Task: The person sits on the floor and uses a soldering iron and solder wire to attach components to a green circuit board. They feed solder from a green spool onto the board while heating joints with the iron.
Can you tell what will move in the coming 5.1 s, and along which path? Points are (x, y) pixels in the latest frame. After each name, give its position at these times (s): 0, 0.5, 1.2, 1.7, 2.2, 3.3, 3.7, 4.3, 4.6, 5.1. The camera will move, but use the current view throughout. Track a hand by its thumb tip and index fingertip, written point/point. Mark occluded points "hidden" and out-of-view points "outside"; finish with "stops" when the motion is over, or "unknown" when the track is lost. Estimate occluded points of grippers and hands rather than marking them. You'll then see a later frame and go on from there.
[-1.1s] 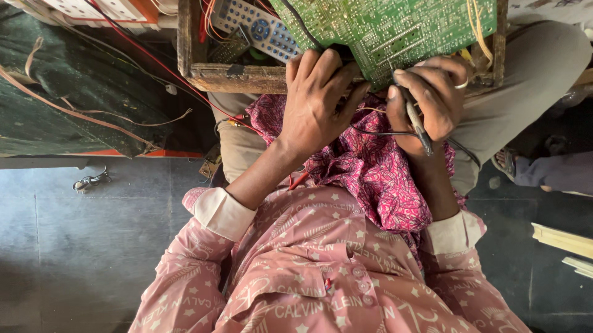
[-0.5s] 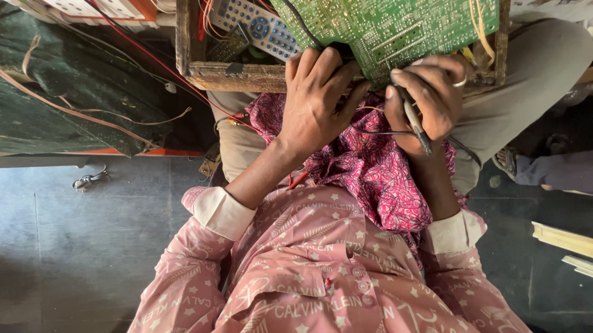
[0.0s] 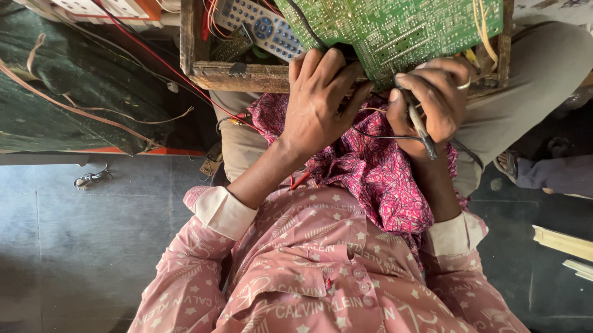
grey pen-shaped soldering iron: (418, 121) (406, 117) stops

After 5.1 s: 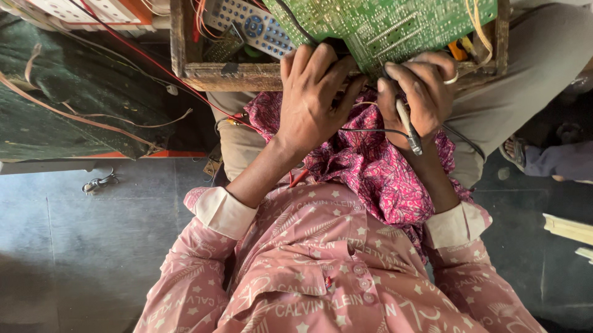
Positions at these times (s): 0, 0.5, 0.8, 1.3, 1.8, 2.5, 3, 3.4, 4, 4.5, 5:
grey pen-shaped soldering iron: (403, 112) (402, 113) (401, 113) (401, 114) (399, 115) (415, 112) stops
right hand: (380, 77)/(389, 65) (379, 77)/(386, 67) (380, 76)/(388, 66) (374, 79)/(385, 66) (372, 81)/(385, 67) (395, 74)/(404, 61) (395, 71)/(404, 60) (396, 73)/(403, 61) (397, 74)/(404, 63) (395, 72)/(406, 59) (393, 74)/(408, 59)

